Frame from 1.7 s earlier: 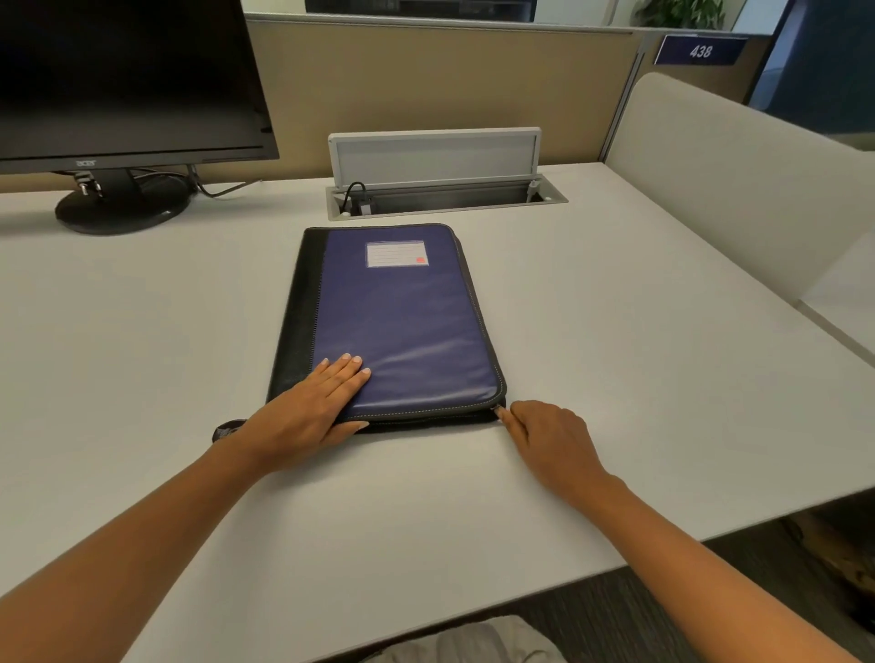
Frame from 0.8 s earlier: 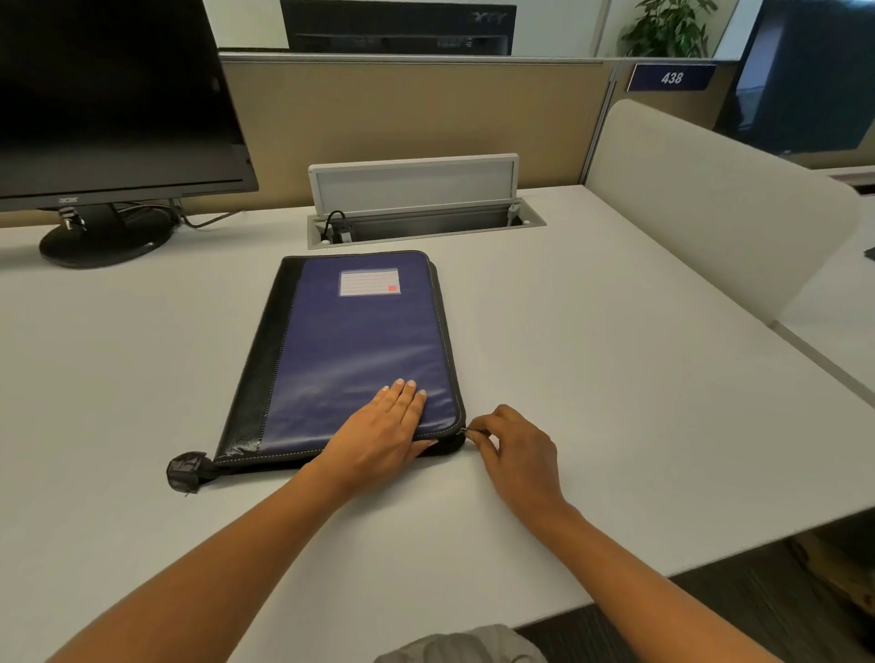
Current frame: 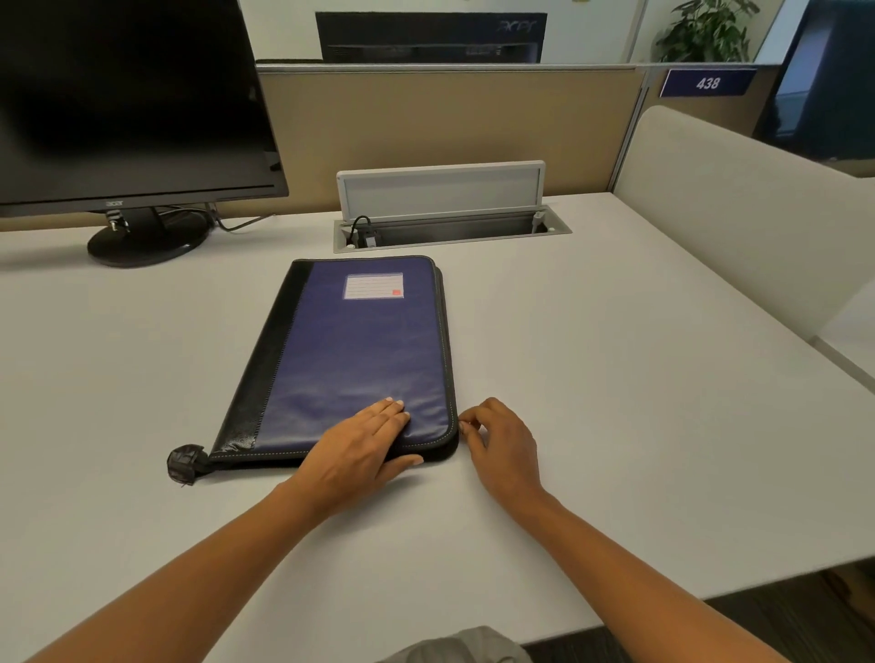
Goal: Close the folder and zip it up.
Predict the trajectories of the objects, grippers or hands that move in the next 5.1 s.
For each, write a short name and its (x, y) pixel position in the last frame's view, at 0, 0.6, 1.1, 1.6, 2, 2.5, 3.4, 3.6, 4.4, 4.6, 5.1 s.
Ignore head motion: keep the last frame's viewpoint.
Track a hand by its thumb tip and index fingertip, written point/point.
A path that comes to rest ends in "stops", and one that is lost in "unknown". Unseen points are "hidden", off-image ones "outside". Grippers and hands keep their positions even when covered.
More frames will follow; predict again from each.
blue and black zippered folder: (351, 350) (350, 350) (349, 351) (348, 351) (347, 353) (342, 355) (339, 357) stops
left hand: (426, 439)/(395, 434) (439, 436)/(424, 380) (433, 439)/(422, 387) (440, 444)/(421, 389) (441, 436)/(418, 389) (432, 441)/(408, 398) (435, 437)/(401, 389) (427, 441)/(394, 395) (423, 427)/(397, 441) (408, 440)/(403, 437) (415, 432)/(405, 439)
right hand: (464, 419)/(459, 422) (462, 429)/(457, 428) (463, 418)/(458, 418) (463, 421)/(457, 422) (458, 429)/(455, 431) (450, 410)/(446, 413) (440, 426)/(439, 427) (435, 418)/(435, 419) (435, 424)/(429, 424) stops

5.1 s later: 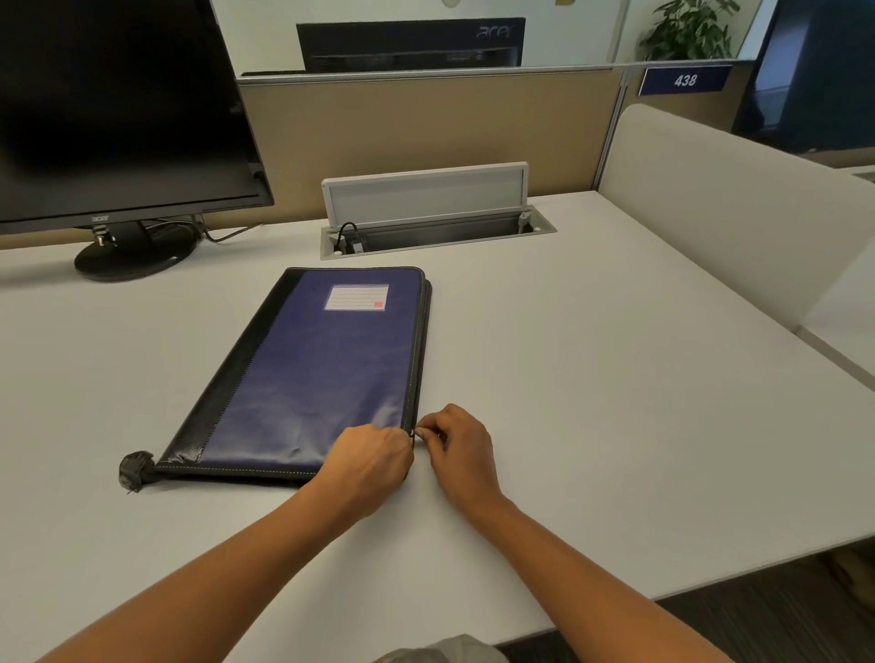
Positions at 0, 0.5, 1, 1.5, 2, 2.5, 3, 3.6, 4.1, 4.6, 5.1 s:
blue and black zippered folder: (317, 364) (316, 362) (314, 362) (314, 361) (311, 361) (304, 372) (303, 375) stops
left hand: (401, 434)/(391, 442) (403, 436)/(391, 441) (409, 455)/(383, 437) (402, 447)/(374, 392) (405, 451)/(372, 395) (343, 478)/(326, 414) (314, 485)/(304, 423) (302, 485)/(299, 423) (321, 479)/(308, 421) (357, 434)/(325, 388) (353, 438)/(326, 390)
right hand: (424, 425)/(417, 428) (422, 422)/(418, 425) (416, 445)/(411, 447) (418, 418)/(417, 424) (412, 421)/(416, 426) (350, 458)/(363, 478) (315, 494)/(332, 506) (379, 418)/(401, 436) (376, 422)/(396, 440) (377, 413)/(383, 419) (394, 394)/(396, 401)

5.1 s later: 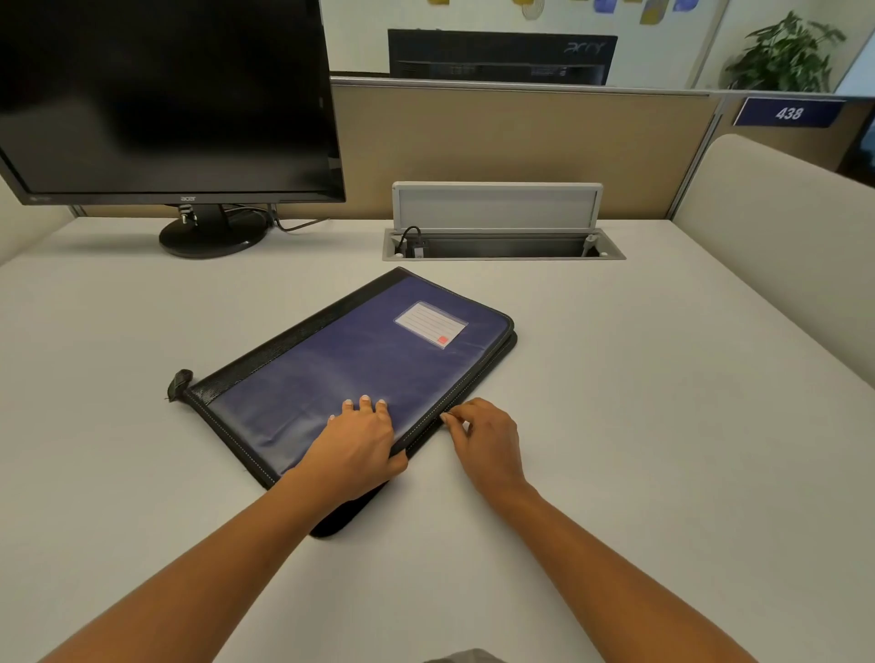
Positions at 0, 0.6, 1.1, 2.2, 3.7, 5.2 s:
blue and black zippered folder: (355, 377) (356, 377) (357, 381) (349, 393) (322, 396) (311, 369)
left hand: (402, 447)/(380, 393) (403, 446)/(380, 395) (403, 446)/(377, 396) (400, 452)/(387, 395) (474, 416)/(474, 375) (431, 411)/(396, 421)
right hand: (448, 409)/(448, 416) (446, 412)/(453, 429) (428, 439)/(439, 454) (534, 379)/(525, 376) (513, 377)/(507, 383) (456, 382)/(458, 385)

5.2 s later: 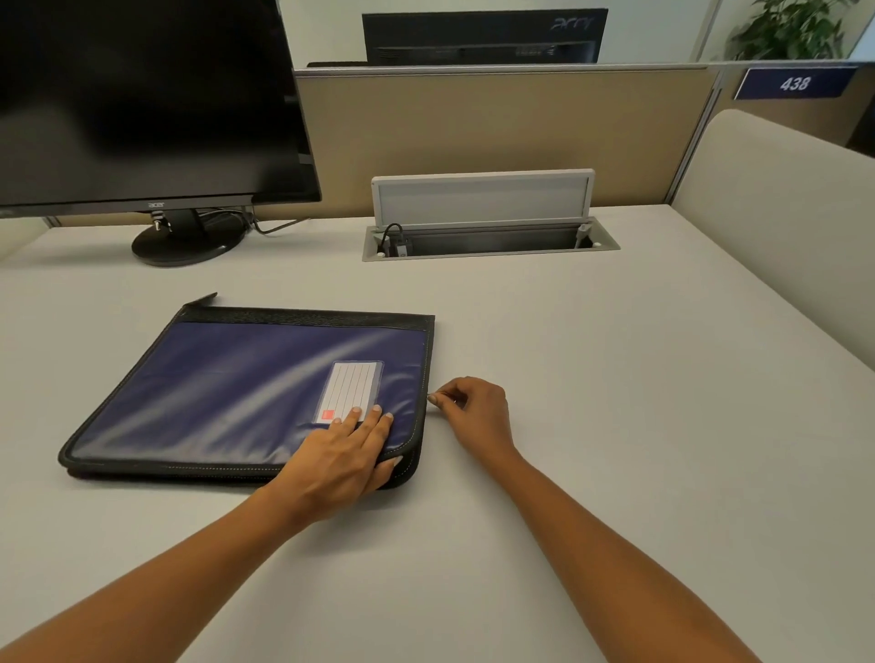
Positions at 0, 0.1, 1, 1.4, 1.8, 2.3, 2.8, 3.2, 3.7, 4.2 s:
blue and black zippered folder: (271, 387) (271, 386) (276, 392) (274, 393) (276, 396) (296, 395) (313, 396) (372, 417) (382, 422) (389, 411)
left hand: (397, 431)/(368, 438) (399, 434)/(369, 440) (399, 460)/(378, 449) (395, 461)/(373, 459) (409, 481)/(400, 421) (414, 399)/(416, 382) (323, 386)/(314, 354) (386, 420)/(369, 387) (326, 389)/(296, 384) (311, 398)/(284, 391)
right hand: (431, 393)/(435, 396) (431, 385)/(434, 388) (451, 329)/(451, 332) (445, 331)/(451, 339) (444, 373)/(450, 377) (462, 409)/(468, 398) (429, 461)/(423, 426) (524, 367)/(499, 340) (505, 395)/(505, 383) (485, 379)/(504, 364)

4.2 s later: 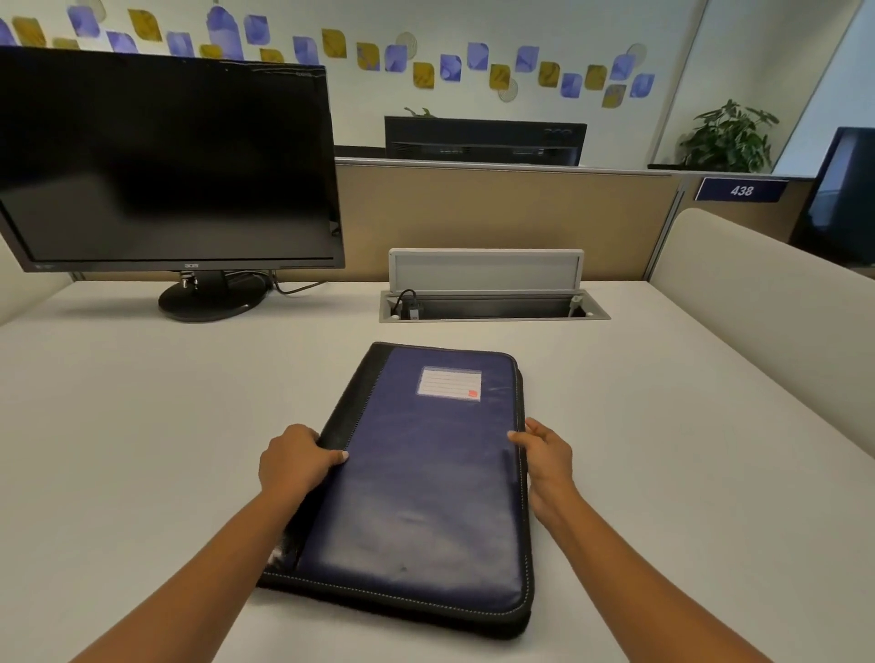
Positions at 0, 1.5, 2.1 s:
blue and black zippered folder: (417, 465) (410, 439) (409, 440)
left hand: (344, 450)/(316, 444) (392, 451)/(359, 414) (395, 457)/(367, 419)
right hand: (507, 434)/(522, 421) (426, 435)/(439, 405) (421, 445)/(434, 414)

